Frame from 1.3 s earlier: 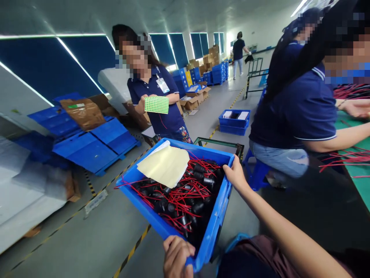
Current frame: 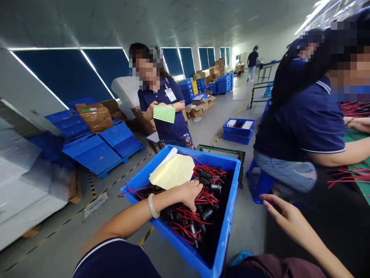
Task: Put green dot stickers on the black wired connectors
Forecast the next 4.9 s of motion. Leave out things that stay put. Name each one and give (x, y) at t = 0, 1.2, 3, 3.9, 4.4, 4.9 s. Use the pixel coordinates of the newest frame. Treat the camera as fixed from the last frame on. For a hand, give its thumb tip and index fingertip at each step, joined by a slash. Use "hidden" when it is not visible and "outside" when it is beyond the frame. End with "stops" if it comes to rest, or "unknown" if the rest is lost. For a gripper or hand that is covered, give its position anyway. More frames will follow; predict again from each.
bunch of black connectors with red wires: (199, 197) (171, 167) outside outside outside outside
left hand: (193, 214)/(202, 192) (164, 138)/(156, 151) unknown
right hand: (262, 203)/(258, 199) (248, 211)/(242, 208) outside/(345, 260) unknown

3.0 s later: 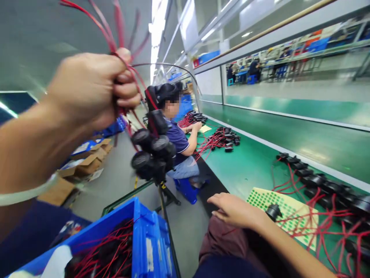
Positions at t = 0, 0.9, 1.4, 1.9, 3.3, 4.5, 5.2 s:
bunch of black connectors with red wires: (151, 147) (242, 149) (239, 161) stops
yellow sheet of green dot stickers: (284, 216) (284, 216) (284, 216) (284, 216) (284, 209) (280, 205) (280, 205)
black connector with red wires: hidden hidden (243, 169) (241, 168) (241, 168) (241, 168) (251, 170)
left hand: (121, 73)/(118, 70) (239, 143)/(238, 143) (231, 172)/(229, 174) (215, 170)/(226, 166) (255, 198)/(260, 196) (248, 175)/(243, 170) (256, 174)/(255, 162)

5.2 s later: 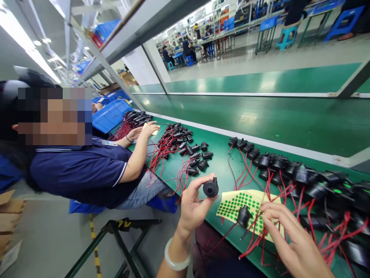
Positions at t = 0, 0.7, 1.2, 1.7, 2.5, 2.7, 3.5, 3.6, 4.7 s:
black connector with red wires: (210, 188) (213, 208) (209, 198) (230, 234) (237, 228) (236, 228) (234, 232) (234, 232) (230, 234)
green dot sticker: hidden hidden hidden hidden (243, 238) (241, 237) (237, 239) (237, 239) (234, 237)
left hand: (216, 194)/(211, 179) (221, 225)/(216, 194) (203, 196)/(218, 192) (242, 258)/(236, 223) (247, 248)/(242, 213) (246, 248)/(241, 213) (243, 253)/(240, 217) (243, 254)/(241, 217) (240, 256)/(239, 222)
right hand: (267, 221)/(266, 224) (271, 227)/(268, 226) (277, 233)/(272, 229) (279, 247)/(279, 248) (255, 238)/(248, 242) (253, 236)/(245, 239) (252, 244)/(239, 240) (252, 245)/(238, 241) (251, 245)/(235, 242)

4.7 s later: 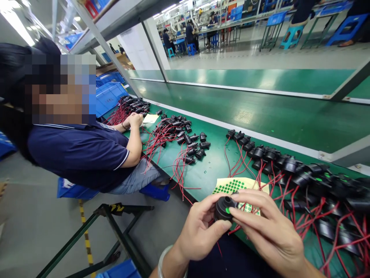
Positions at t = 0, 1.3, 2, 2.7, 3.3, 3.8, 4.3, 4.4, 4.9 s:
black connector with red wires: (225, 208) (357, 201) (303, 176) hidden hidden hidden hidden hidden hidden
left hand: (233, 224)/(234, 198) (228, 195)/(227, 190) (220, 188)/(217, 179) (222, 188)/(225, 187) (222, 187)/(224, 188) (222, 185)/(223, 187) (206, 170)/(206, 164) (203, 160)/(202, 155) (207, 161)/(203, 150)
right hand: (243, 217)/(230, 213) (349, 210)/outside (314, 180)/(311, 167) (224, 189)/(220, 187) (224, 189)/(222, 189) (228, 188)/(226, 187) (240, 185)/(239, 189) (243, 187)/(242, 190) (249, 189)/(247, 188)

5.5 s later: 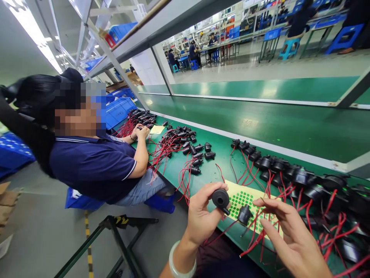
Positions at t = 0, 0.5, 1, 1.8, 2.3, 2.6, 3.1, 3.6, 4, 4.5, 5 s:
black connector with red wires: (221, 199) (222, 202) (199, 182) (244, 222) (244, 217) (241, 216) (238, 218) (234, 220) (242, 222) (240, 220) (237, 223)
green dot sticker: hidden hidden hidden (258, 239) (253, 230) (249, 226) (243, 224) (238, 227) (246, 231) (245, 226) (241, 222)
left hand: (229, 204)/(226, 185) (229, 206)/(224, 186) (192, 173)/(207, 179) (243, 226)/(247, 211) (240, 223)/(246, 210) (237, 221)/(243, 210) (232, 222)/(238, 208) (233, 222)/(234, 209) (239, 226)/(245, 213) (239, 225)/(244, 211) (237, 227)/(240, 214)
right hand: (263, 218)/(260, 202) (271, 219)/(268, 220) (275, 224)/(269, 225) (268, 244)/(261, 244) (262, 232)/(255, 227) (256, 229)/(253, 222) (253, 228)/(250, 224) (260, 239)/(247, 229) (249, 231)/(250, 219) (256, 237)/(248, 232) (249, 237)/(236, 229)

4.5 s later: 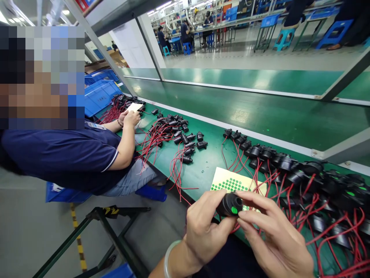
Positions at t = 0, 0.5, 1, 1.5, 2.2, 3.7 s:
black connector with red wires: (230, 205) (228, 208) (232, 209) (237, 218) (277, 157) (272, 158)
green dot sticker: (234, 210) (231, 206) (227, 203) (231, 207) hidden hidden
left hand: (229, 209)/(234, 196) (226, 211)/(231, 199) (243, 222)/(232, 209) (228, 195)/(231, 213) (214, 178)/(210, 171) (219, 193)/(223, 189)
right hand: (244, 219)/(237, 216) (238, 220)/(226, 214) (240, 222)/(240, 200) (240, 232)/(241, 204) (271, 155)/(279, 142) (221, 190)/(216, 188)

